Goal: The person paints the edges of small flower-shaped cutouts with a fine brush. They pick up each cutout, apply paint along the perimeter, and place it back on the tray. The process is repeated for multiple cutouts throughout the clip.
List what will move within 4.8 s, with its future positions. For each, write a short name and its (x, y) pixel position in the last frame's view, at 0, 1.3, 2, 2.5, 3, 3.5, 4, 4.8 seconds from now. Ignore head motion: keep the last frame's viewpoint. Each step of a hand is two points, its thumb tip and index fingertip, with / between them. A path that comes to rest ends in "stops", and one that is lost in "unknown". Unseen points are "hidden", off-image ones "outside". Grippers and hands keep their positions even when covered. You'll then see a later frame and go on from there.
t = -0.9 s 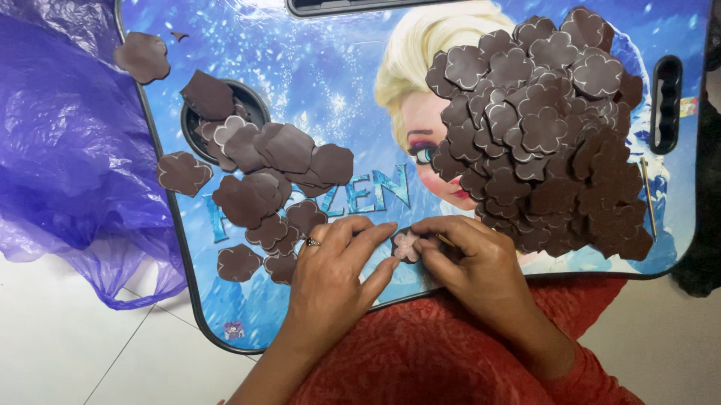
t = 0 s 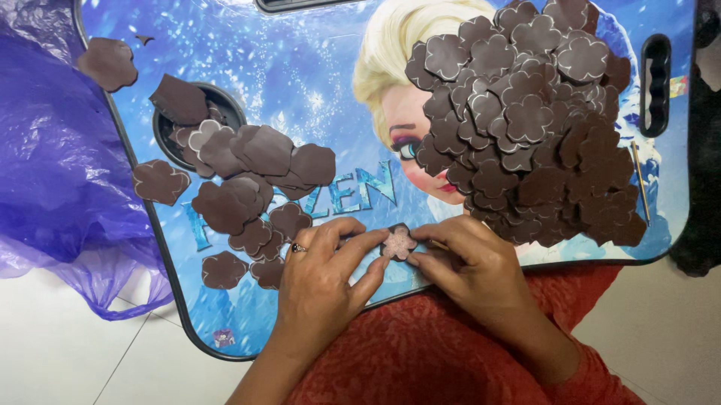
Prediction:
thin gold fine brush: hidden hidden hidden hidden (430, 275) (426, 290) (427, 279) (436, 267)
left hand: (382, 261)/(381, 234) (379, 256)/(377, 235) (371, 276)/(394, 245) (365, 278)/(396, 244) (382, 281)/(371, 293) (379, 287)/(373, 297) (382, 286)/(375, 294) (387, 280)/(379, 289)
right hand: (416, 256)/(419, 231) (411, 258)/(418, 233) (446, 245)/(438, 226) (475, 246)/(447, 244) (405, 269)/(406, 260) (398, 281)/(402, 267) (398, 270)/(401, 257) (406, 258)/(407, 249)

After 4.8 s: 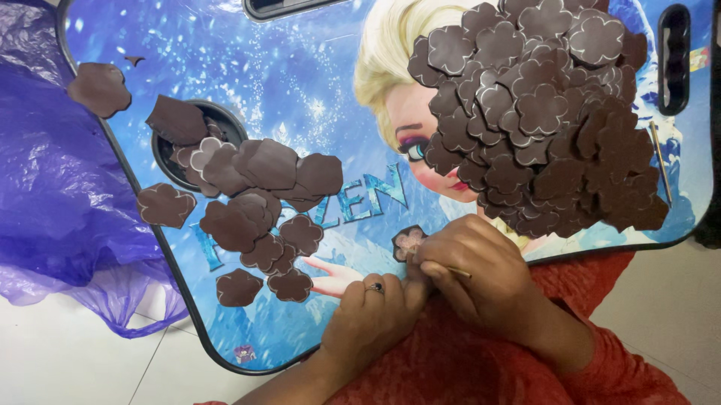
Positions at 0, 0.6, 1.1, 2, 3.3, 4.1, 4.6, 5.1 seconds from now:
thin gold fine brush: (453, 270) (447, 268) (450, 263) (462, 254) (472, 261) (475, 266) (466, 271) (460, 283)
left hand: (402, 282)/(394, 292) (401, 283)/(396, 291) (402, 279)/(404, 261) (401, 274)/(406, 253) (397, 275)/(408, 250) (391, 282)/(409, 250) (405, 264)/(402, 259) (403, 266)/(403, 256)
right hand: (421, 263)/(422, 254) (415, 257)/(413, 247) (420, 251)/(421, 245) (435, 244)/(438, 238) (446, 252)/(452, 249) (452, 262)/(456, 260) (441, 264)/(447, 262) (432, 277)/(440, 273)

